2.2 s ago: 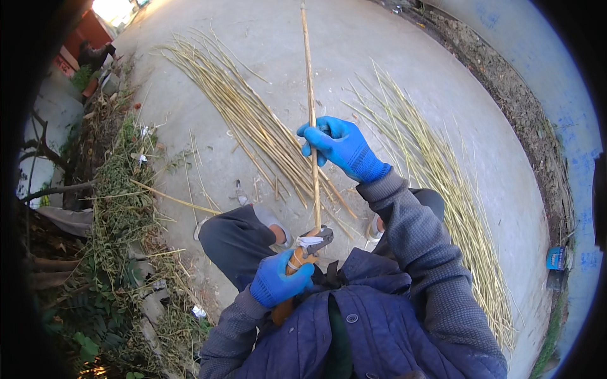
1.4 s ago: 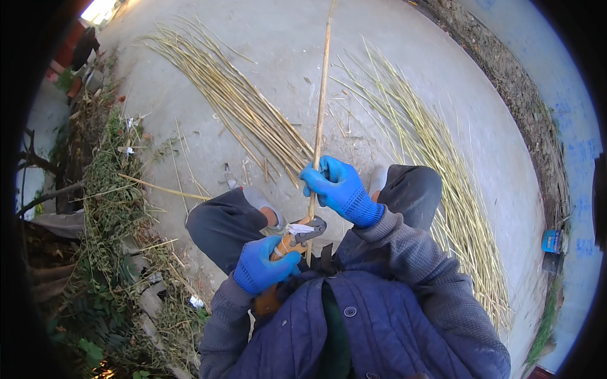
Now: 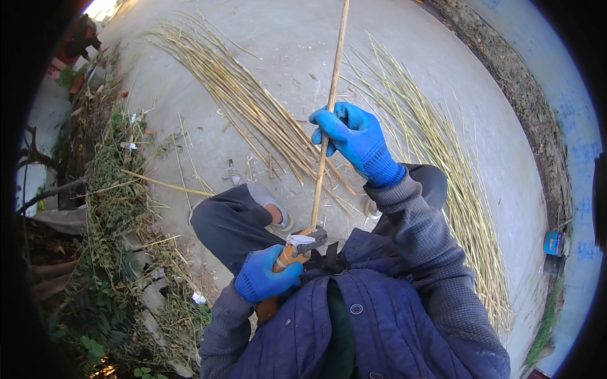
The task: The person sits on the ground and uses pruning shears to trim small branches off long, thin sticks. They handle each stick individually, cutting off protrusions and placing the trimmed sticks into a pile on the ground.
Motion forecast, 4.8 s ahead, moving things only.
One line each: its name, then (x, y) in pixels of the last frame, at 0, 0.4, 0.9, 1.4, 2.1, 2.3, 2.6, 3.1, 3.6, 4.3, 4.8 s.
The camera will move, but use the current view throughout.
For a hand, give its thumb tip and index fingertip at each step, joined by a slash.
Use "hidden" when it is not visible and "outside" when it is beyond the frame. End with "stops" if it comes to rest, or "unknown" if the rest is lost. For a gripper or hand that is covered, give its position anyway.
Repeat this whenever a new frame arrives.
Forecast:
wooden-handled pruning shears: (290, 256) (290, 254) (301, 254) (305, 242) (321, 176) (323, 180) (242, 117) (305, 153) (259, 125) (229, 129) (333, 175)
long thin stick: (331, 104) (331, 107) (333, 115) (340, 108) (319, 63) (308, 69) (276, 114) (324, 129) (318, 134) (318, 161) (350, 147)
left hand: (299, 267)/(292, 260) (297, 266)/(292, 260) (307, 266)/(298, 255) (314, 254)/(305, 243) (328, 169)/(329, 166) (329, 176)/(335, 177) (242, 92)/(247, 94) (307, 131)/(310, 132) (258, 100)/(261, 100) (225, 110)/(230, 108) (332, 151)/(333, 150)
right hand: (323, 114)/(315, 120) (320, 121)/(314, 127) (319, 185)/(319, 188) (345, 86)/(324, 99) (337, 177)/(335, 174) (342, 176)/(345, 167) (382, 243)/(385, 233) (349, 167)/(344, 154) (415, 265)/(408, 248) (436, 275)/(431, 267) (366, 177)/(366, 168)

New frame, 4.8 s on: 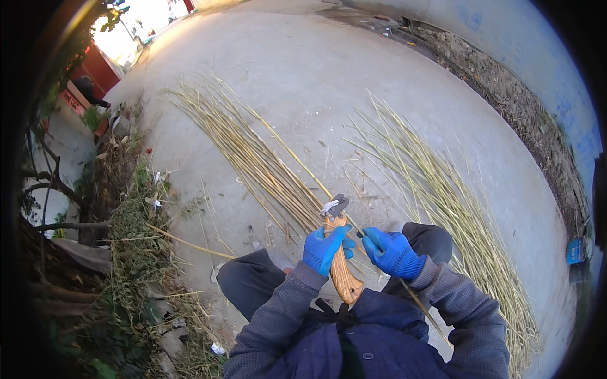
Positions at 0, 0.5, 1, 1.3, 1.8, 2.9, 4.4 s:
wooden-handled pruning shears: (337, 244) (224, 204) (282, 220) (236, 214) (158, 215) (262, 213) (265, 219)
long thin stick: (349, 220) (357, 255) (383, 255) (377, 259) (424, 230) (456, 247) hidden
left hand: (334, 224)/(336, 221) (220, 187)/(223, 185) (281, 199)/(285, 198) (229, 198)/(232, 195) (149, 199)/(157, 195) (267, 198)/(270, 197) (268, 204)/(272, 205)
right hand: (365, 245)/(365, 236) (467, 306)/(466, 302) (432, 291)/(427, 276) (454, 305)/(452, 300) (496, 295)/(496, 293) (462, 253)/(463, 254) (339, 219)/(340, 223)

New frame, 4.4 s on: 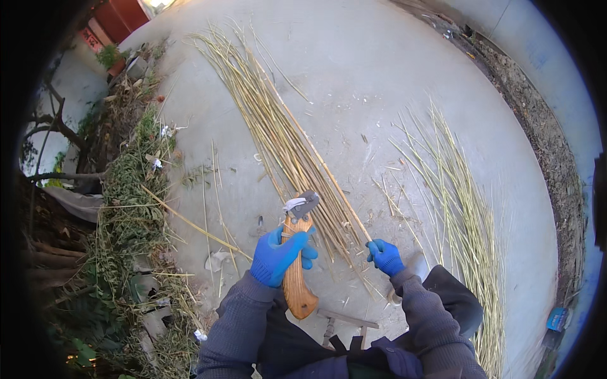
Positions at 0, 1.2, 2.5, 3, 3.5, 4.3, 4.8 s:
wooden-handled pruning shears: (295, 251) (334, 362) (356, 368) (374, 347) (369, 358) (357, 248) (318, 235)
long thin stick: (311, 144) (499, 222) (473, 275) (490, 230) (478, 240) (384, 117) (352, 217)
left hand: (303, 235)/(306, 231) (340, 374)/(339, 364) outside/(357, 366) (384, 360)/(381, 344) (379, 367)/(380, 359) (381, 231)/(381, 220) (326, 215)/(334, 209)
right hand: (370, 244)/(369, 247) (493, 241)/(465, 223) (514, 248)/(482, 221) (526, 182)/(496, 186) (515, 186)/(479, 191) (396, 293)/(403, 283) (427, 364)/(434, 342)

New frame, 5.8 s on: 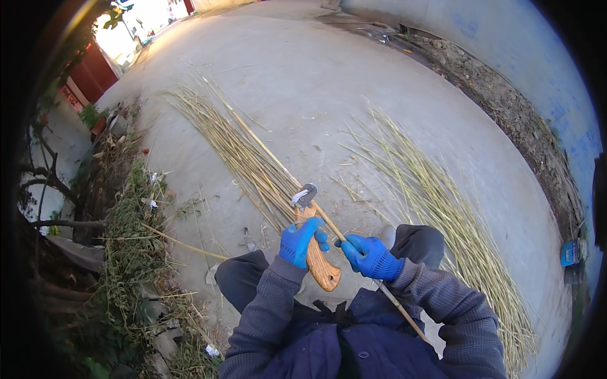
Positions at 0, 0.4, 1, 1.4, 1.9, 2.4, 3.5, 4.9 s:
wooden-handled pruning shears: (310, 235) (228, 209) (290, 234) (197, 214) (232, 212) (195, 218) (283, 219) (297, 245)
long thin stick: (308, 197) (307, 243) (329, 235) (348, 275) (365, 269) (393, 282) (460, 268) hidden
left hand: (315, 221)/(320, 221) (227, 193)/(232, 195) (291, 220)/(297, 220) (194, 198)/(196, 196) (230, 194)/(237, 195) (193, 201)/(200, 199) (296, 220)/(296, 223) (305, 249)/(307, 249)
right hand: (346, 252)/(346, 250) (414, 322)/(411, 313) (340, 254)/(344, 252) (435, 314)/(436, 308) (412, 302)/(406, 288) (438, 310)/(438, 305) (468, 276)/(469, 277) (319, 226)/(311, 221)

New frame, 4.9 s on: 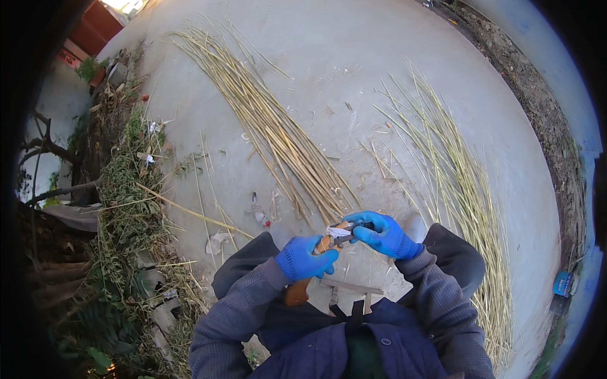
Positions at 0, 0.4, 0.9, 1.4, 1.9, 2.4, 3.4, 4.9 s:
wooden-handled pruning shears: (322, 246) (277, 223) (264, 217) (267, 219) (286, 244) (331, 335) (343, 320) (345, 326)
long thin stick: hidden hidden (274, 156) (281, 153) (321, 140) (399, 156) (407, 180) (441, 224)
left hand: (334, 256)/(334, 251) (286, 223)/(290, 222) (275, 227)/(279, 222) (277, 217)/(281, 214) (298, 230)/(301, 227) (344, 343)/(347, 333) (350, 329)/(349, 319) (352, 335)/(336, 329)
right hand: (357, 232)/(345, 219) (343, 203)/(335, 205) (311, 230)/(318, 227) (323, 218)/(321, 224) (392, 257)/(378, 259) (403, 201)/(381, 196) (385, 210)/(393, 209) (388, 296)/(386, 278)

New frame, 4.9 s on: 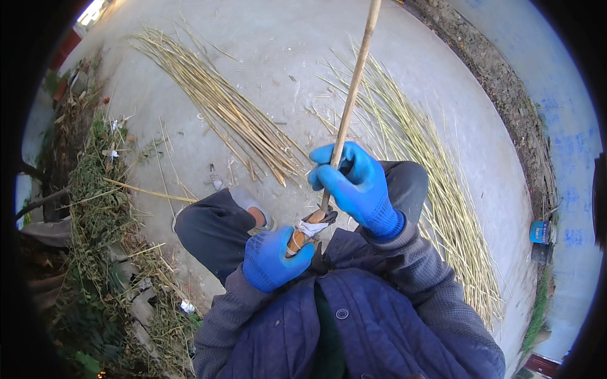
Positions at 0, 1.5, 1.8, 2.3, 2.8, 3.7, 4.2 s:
wooden-handled pruning shears: (300, 239) (249, 123) (260, 134) (258, 143) (274, 157) (285, 174) (220, 144)
long thin stick: (351, 99) (277, 112) (284, 111) (294, 143) (307, 145) (309, 151) (323, 190)
left hand: (309, 248)/(292, 246) (251, 98)/(256, 101) (260, 108)/(263, 110) (258, 119)/(264, 122) (271, 129)/(277, 131) (283, 146)/(286, 145) (217, 121)/(221, 120)
right hand: (322, 173)/(319, 161) (375, 237)/(376, 227) (393, 239)/(386, 218) (363, 225)/(358, 220) (341, 195)/(335, 169) (320, 175)/(317, 168) (404, 256)/(398, 238)

